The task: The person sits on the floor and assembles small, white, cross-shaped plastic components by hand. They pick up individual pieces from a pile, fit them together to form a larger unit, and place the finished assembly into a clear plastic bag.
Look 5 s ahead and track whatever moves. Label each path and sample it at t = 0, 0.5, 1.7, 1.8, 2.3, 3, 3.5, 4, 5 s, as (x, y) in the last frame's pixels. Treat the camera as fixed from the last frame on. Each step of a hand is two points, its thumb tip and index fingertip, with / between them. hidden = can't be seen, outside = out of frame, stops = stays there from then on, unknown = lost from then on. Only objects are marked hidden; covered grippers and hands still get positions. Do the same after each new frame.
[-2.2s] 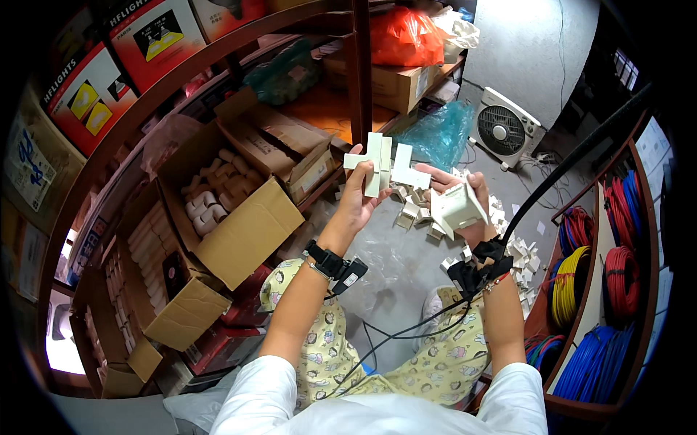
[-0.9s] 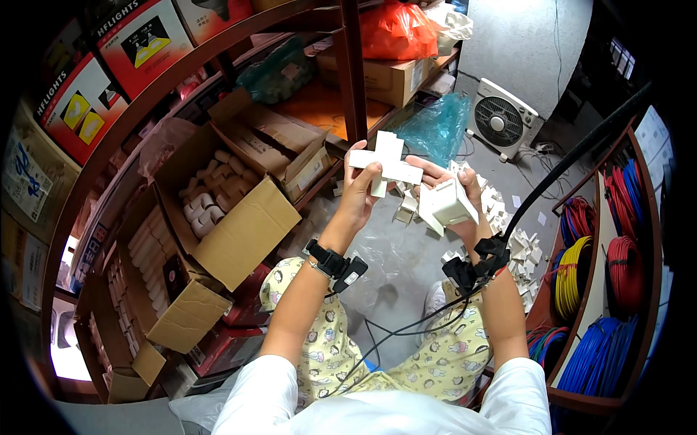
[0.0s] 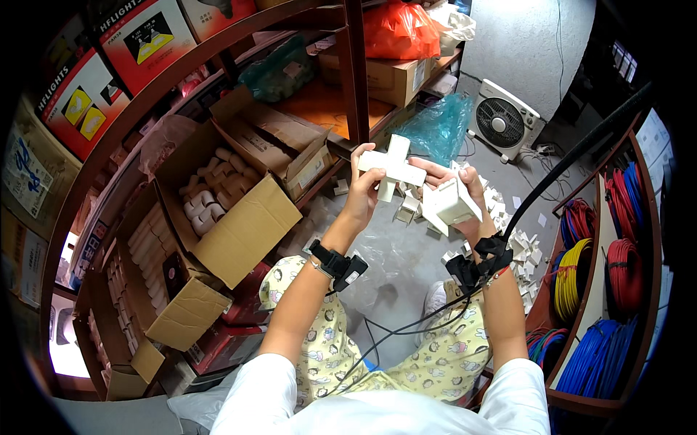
white plastic corner piece: (451, 204) (451, 207) (445, 207) (440, 206) (403, 200) (403, 183) (404, 183) (409, 177) hidden
left hand: (380, 169)/(372, 146) (380, 167)/(371, 147) (384, 166)/(368, 147) (380, 163)/(364, 150) (387, 166)/(369, 155) (383, 168)/(367, 161) (375, 169)/(369, 159) (402, 180)/(372, 158) (371, 164)/(401, 164)
right hand: (464, 169)/(411, 163) (465, 171)/(412, 165) (457, 174)/(411, 158) (450, 174)/(416, 152) (407, 185)/(433, 150) (419, 168)/(425, 163) (419, 169)/(424, 165) (419, 168)/(420, 163) (420, 182)/(411, 149)

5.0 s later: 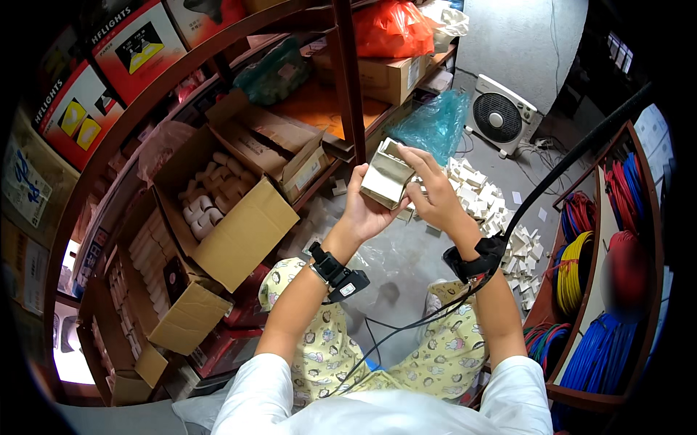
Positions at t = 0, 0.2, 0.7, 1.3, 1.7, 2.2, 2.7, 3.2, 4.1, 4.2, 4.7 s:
white plastic cross-shaped assembly: (388, 174) (385, 169) (389, 192) (403, 191) (409, 178) (404, 180) (407, 169) (400, 178) (392, 166) (399, 171) (406, 176)
left hand: (366, 164)/(395, 162) (360, 159)/(404, 159) (363, 174)/(409, 182) (380, 175)/(427, 202) (381, 173)/(371, 145) (406, 210)/(386, 153) (386, 171)/(389, 154) (394, 196)/(393, 157) (391, 187)/(373, 165) (398, 194)/(379, 173) (397, 201)/(391, 176)
right hand: (414, 180)/(404, 147) (424, 172)/(420, 137) (411, 222)/(397, 166) (424, 205)/(407, 176) (415, 193)/(409, 167) (408, 193)/(405, 170) (415, 184)/(425, 154) (409, 193)/(416, 167) (419, 184)/(436, 141) (403, 200)/(423, 145) (414, 197)/(423, 160)

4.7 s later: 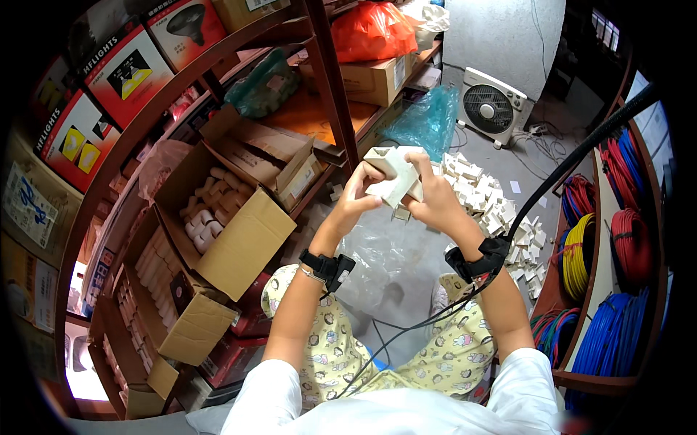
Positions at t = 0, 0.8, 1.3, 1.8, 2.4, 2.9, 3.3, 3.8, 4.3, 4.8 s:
white plastic cross-shaped assembly: (394, 175) (395, 173) (405, 173) (393, 176) (385, 179) (377, 171) (374, 179) (372, 183) (388, 179) (390, 182)
left hand: (387, 200)/(380, 177) (391, 186)/(370, 172) (361, 166)/(334, 160) (388, 178)/(367, 158) (395, 185)/(363, 169) (392, 184)/(353, 167) (393, 190)/(350, 173) (388, 192)/(353, 182) (397, 204)/(364, 174) (377, 196)/(370, 170)
right hand: (404, 195)/(410, 158) (412, 190)/(403, 162) (416, 190)/(413, 158) (409, 196)/(406, 165) (402, 198)/(396, 163) (395, 202)/(384, 165) (383, 219)/(379, 176) (382, 211)/(379, 181) (398, 199)/(395, 174) (395, 205)/(396, 179)

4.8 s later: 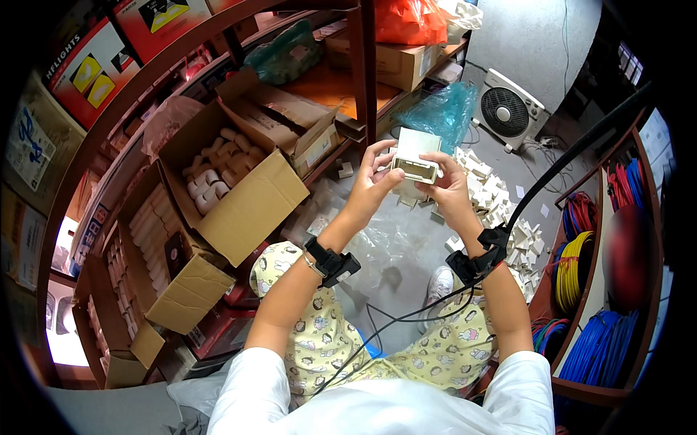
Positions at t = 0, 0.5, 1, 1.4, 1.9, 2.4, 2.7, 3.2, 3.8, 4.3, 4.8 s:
white plastic cross-shaped assembly: (415, 160) (445, 187) (404, 286) (382, 264) (359, 241) (350, 225) (361, 219) (356, 207) (353, 194) (350, 195) (355, 199)
clear plastic bag: (354, 225) (354, 225) (337, 238) (319, 233) (321, 210) (331, 216) (332, 202) (328, 197) (333, 188) (339, 192) (341, 192)
left hand: (403, 171)/(396, 146) (402, 251)/(399, 228) (362, 258)/(364, 249) (377, 259)/(376, 247) (370, 256)/(370, 249) (370, 271)/(369, 263) (371, 251)/(371, 244) (382, 256)/(384, 250) (384, 259)/(390, 251) (388, 267)/(396, 256) (388, 263)/(390, 258)
right hand: (417, 185)/(421, 158) (449, 199)/(446, 181) (413, 295)/(406, 281) (378, 268)/(378, 261) (377, 251)/(377, 243) (360, 237)/(359, 228) (365, 242)/(365, 230) (377, 258)/(377, 246) (369, 247)/(370, 236) (359, 229)/(358, 220) (349, 214)/(348, 205)

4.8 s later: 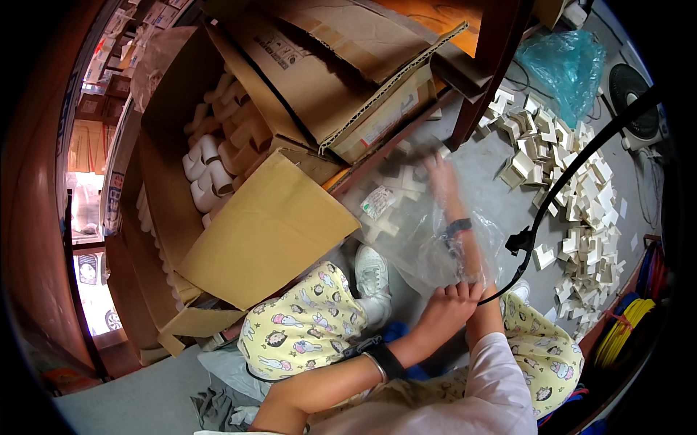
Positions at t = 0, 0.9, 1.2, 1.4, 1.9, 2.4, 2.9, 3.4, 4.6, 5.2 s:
white plastic cross-shaped assembly: (436, 159) (448, 185) (447, 180) (452, 176) (446, 170) (442, 172) stops
left hand: (461, 296)/(465, 295) (465, 320)/(469, 321) (464, 322)/(468, 321) (463, 319)/(467, 318) (464, 319)/(467, 319) stops
right hand: (424, 173)/(424, 160) (442, 188)/(449, 175) (440, 190)/(441, 174) (451, 194)/(443, 174) (443, 185)/(437, 168) (438, 191)/(427, 173) (445, 220)/(439, 205) (466, 251)/(463, 239) (396, 240)/(391, 228) (400, 226)/(408, 204)

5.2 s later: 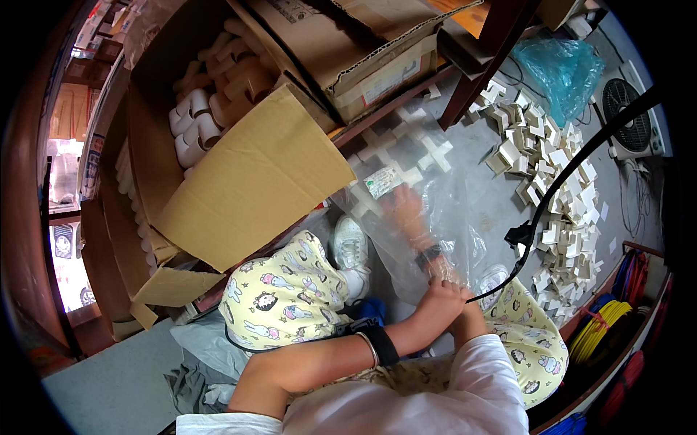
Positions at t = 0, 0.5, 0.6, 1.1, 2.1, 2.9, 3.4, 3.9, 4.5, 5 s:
clear plastic bag: (409, 201) (410, 202) (409, 201) (411, 203) (408, 202) (409, 209) (423, 206) stops
left hand: (451, 298)/(451, 296) (455, 299)/(455, 295) (452, 302)/(452, 298) (449, 304)/(449, 299) (450, 300)/(451, 295) (463, 317)/(468, 303) (495, 314)/(494, 295) (492, 263)/(484, 247) (475, 218)/(469, 205) (477, 208)/(472, 196)
right hand: (384, 201)/(394, 179) (400, 199)/(404, 170) (399, 198)/(401, 169) (403, 193)/(402, 166) (437, 172)/(437, 147) (451, 253)/(453, 230) (505, 283)/(502, 267) (544, 206)/(546, 200) (517, 162)/(511, 146) (509, 158)/(508, 160)

